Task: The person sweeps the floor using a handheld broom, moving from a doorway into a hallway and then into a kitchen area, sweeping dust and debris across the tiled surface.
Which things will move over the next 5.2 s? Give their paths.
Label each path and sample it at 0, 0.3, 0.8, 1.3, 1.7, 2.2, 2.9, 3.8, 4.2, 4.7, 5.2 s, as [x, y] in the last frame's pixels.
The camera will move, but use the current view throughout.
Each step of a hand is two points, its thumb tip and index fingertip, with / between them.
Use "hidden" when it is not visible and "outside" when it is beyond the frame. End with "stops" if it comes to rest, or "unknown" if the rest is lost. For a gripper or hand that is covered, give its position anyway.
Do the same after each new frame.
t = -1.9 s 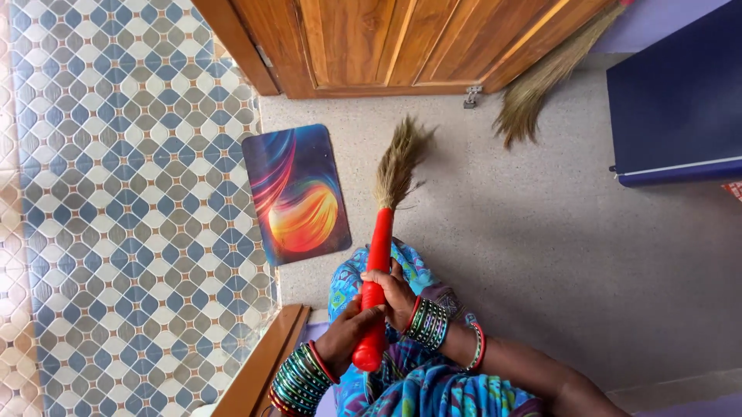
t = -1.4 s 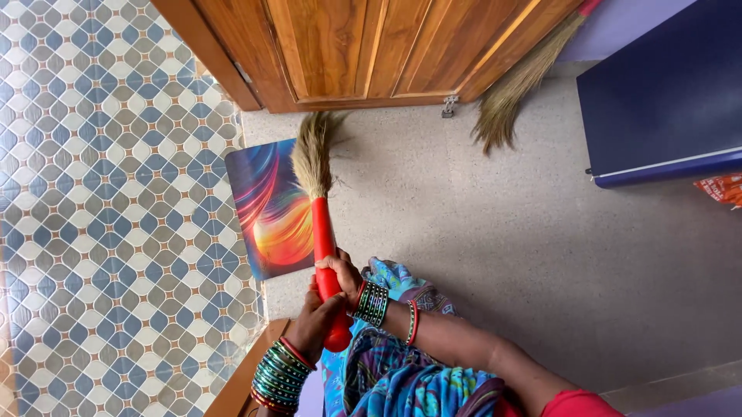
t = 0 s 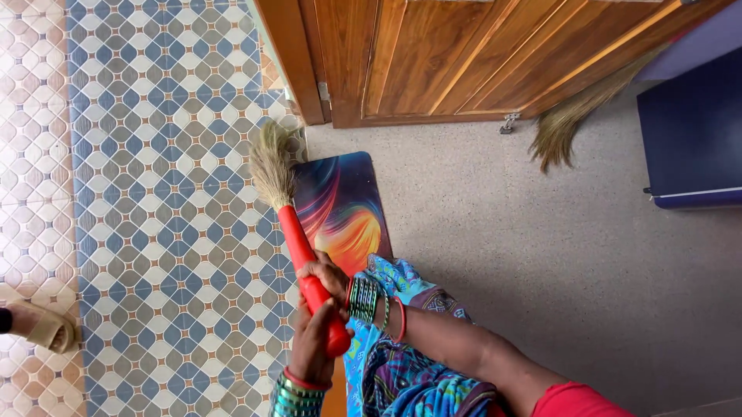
grass broom with red handle: [290, 220] [320, 219] [342, 253] [336, 237] [333, 231] [270, 230] [238, 225] [268, 209] [281, 223] [302, 268] [345, 287]
left hand: [331, 303]/[318, 280] [321, 353]/[301, 325] [327, 346]/[334, 333] [318, 374]/[316, 334] [341, 310]/[345, 301] [316, 337]/[307, 311] [294, 307]/[288, 291] [337, 286]/[326, 271] [354, 260]/[344, 254] [422, 212]/[416, 209] [396, 242]/[398, 228]
right hand: [300, 268]/[295, 276] [310, 300]/[306, 298] [321, 303]/[324, 299] [307, 344]/[306, 317] [329, 278]/[334, 267] [287, 296]/[286, 276] [264, 277]/[266, 267] [307, 261]/[304, 242] [323, 250]/[320, 243] [392, 256]/[353, 238] [386, 268]/[372, 265]

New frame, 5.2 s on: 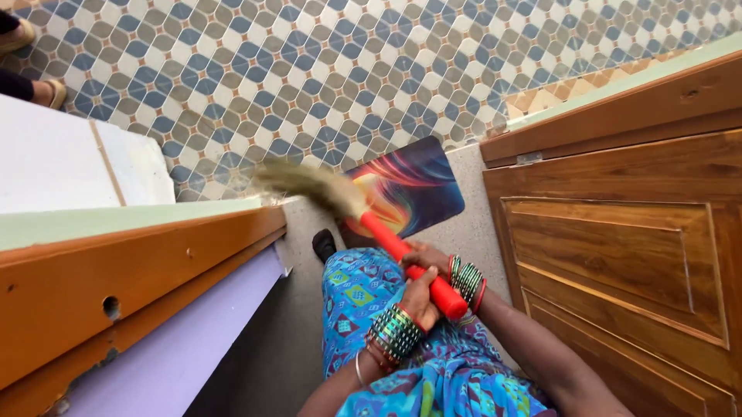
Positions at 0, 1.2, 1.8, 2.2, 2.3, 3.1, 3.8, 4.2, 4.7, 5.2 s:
grass broom with red handle: [371, 222] [380, 144] [217, 163] [260, 143] [271, 114] [224, 154] [265, 43] [193, 58] [277, 12] outside
left hand: [434, 266]/[444, 265] [401, 202]/[409, 204] [316, 182]/[316, 194] [312, 173]/[316, 177] [319, 161]/[327, 160] [306, 162]/[309, 169] [309, 113]/[316, 111] [292, 90]/[283, 102] [334, 66]/[324, 79] [284, 12]/[278, 42]
right hand: [401, 261]/[393, 244] [384, 191]/[385, 173] [292, 191]/[271, 171] [297, 171]/[296, 171] [298, 151]/[300, 147] [277, 165]/[262, 148] [287, 90]/[290, 87] [250, 90]/[249, 84] [303, 47]/[301, 49] outside

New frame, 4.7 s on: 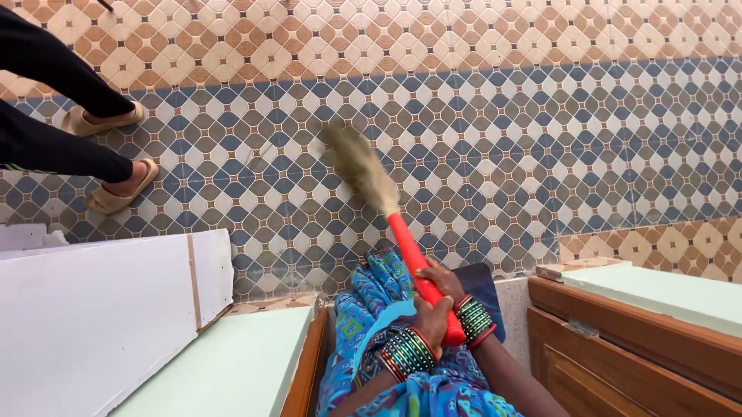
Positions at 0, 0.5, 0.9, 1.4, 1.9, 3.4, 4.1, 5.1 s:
grass broom with red handle: [398, 225] [314, 206] [302, 208] [383, 109] [250, 153] [487, 135] [422, 200] [368, 231]
left hand: [447, 297]/[428, 287] [418, 260]/[397, 261] [368, 241]/[364, 234] [402, 196]/[398, 191] [316, 196]/[319, 195] [486, 220]/[494, 231] [354, 192]/[348, 201] [320, 163]/[317, 170]
right hand: [420, 271]/[412, 260] [372, 249]/[362, 226] [337, 234]/[332, 227] [386, 167]/[396, 155] [289, 192]/[289, 182] [478, 190]/[483, 183] [380, 187]/[388, 194] [347, 180]/[340, 180]

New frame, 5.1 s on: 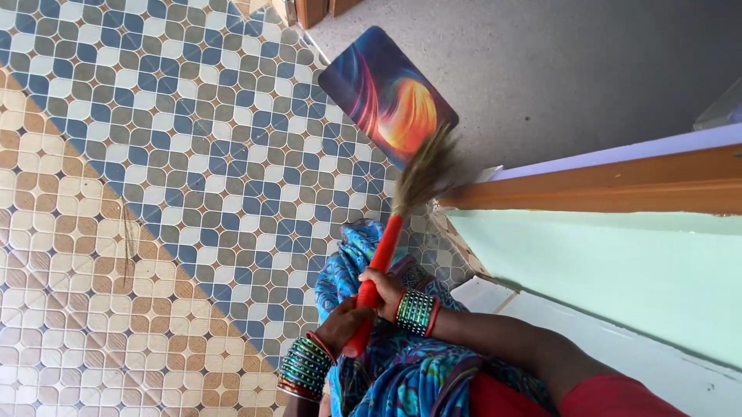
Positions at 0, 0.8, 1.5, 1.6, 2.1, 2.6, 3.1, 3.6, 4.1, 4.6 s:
grass broom with red handle: [393, 228] [296, 232] [274, 256] [254, 255] [381, 171] [348, 159] [297, 118] [432, 110] [317, 97] [309, 92]
left hand: [369, 311]/[371, 306] [326, 355]/[321, 337] [314, 357]/[312, 347] [307, 358]/[296, 344] [374, 292]/[365, 261] [358, 230]/[367, 229] [351, 231]/[337, 225] [416, 182]/[418, 185] [353, 170]/[357, 173] [361, 191]/[358, 188]
right hand: [361, 275]/[362, 278] [297, 338]/[300, 311] [281, 333]/[286, 319] [270, 334]/[274, 316] [358, 246]/[366, 236] [339, 220]/[345, 214] [316, 193]/[316, 179] [406, 158]/[410, 158] [328, 159]/[334, 153] [325, 162]/[327, 143]

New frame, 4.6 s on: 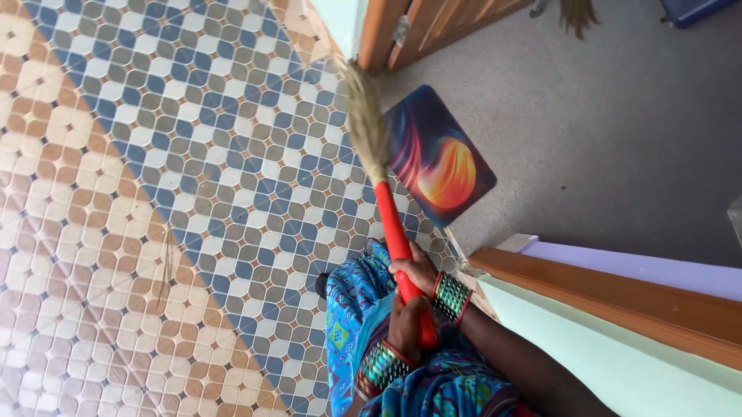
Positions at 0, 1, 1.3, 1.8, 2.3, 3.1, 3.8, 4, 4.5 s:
grass broom with red handle: [384, 193] [357, 231] [315, 269] [194, 287] [292, 293] [211, 260] [256, 185] [226, 163] [344, 93]
left hand: [423, 299]/[418, 290] [351, 354]/[353, 335] [326, 359]/[331, 356] [264, 396]/[254, 375] [291, 406]/[299, 395] [280, 396]/[253, 367] [306, 261]/[310, 256] [306, 252]/[299, 243] [371, 167]/[372, 167]
right hand: [392, 266]/[393, 241] [334, 308]/[349, 289] [307, 330]/[317, 311] [221, 367]/[225, 336] [278, 365]/[286, 363] [229, 356]/[232, 328] [276, 250]/[280, 234] [263, 235]/[263, 216] [346, 155]/[352, 143]

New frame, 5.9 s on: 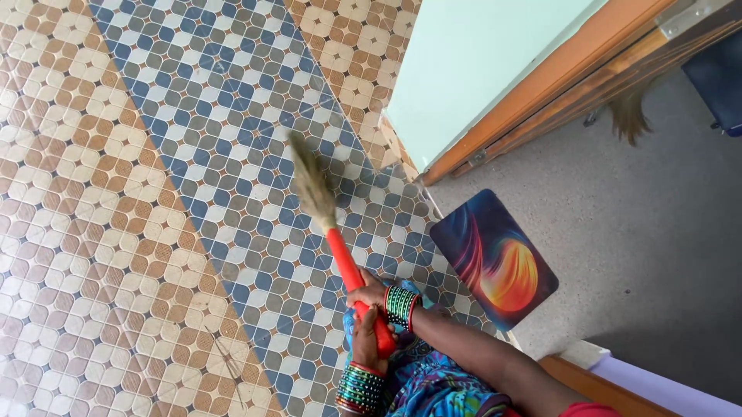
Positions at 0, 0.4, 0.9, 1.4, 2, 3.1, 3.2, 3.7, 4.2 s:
grass broom with red handle: [336, 239] [360, 188] [340, 185] [357, 130] [329, 145] [267, 250] [246, 249] [323, 257] [222, 317]
left hand: [372, 305]/[375, 302] [394, 293]/[393, 286] [378, 240]/[382, 240] [410, 211]/[404, 206] [375, 185]/[381, 184] [317, 304]/[321, 300] [308, 307]/[309, 301] [352, 334]/[360, 333] [287, 377]/[286, 374]
right hand: [350, 301]/[348, 275] [369, 274]/[375, 242] [355, 240]/[354, 225] [381, 202]/[378, 178] [355, 191]/[351, 179] [297, 303]/[294, 281] [286, 307]/[281, 284] [332, 321]/[339, 295] [259, 374]/[260, 352]

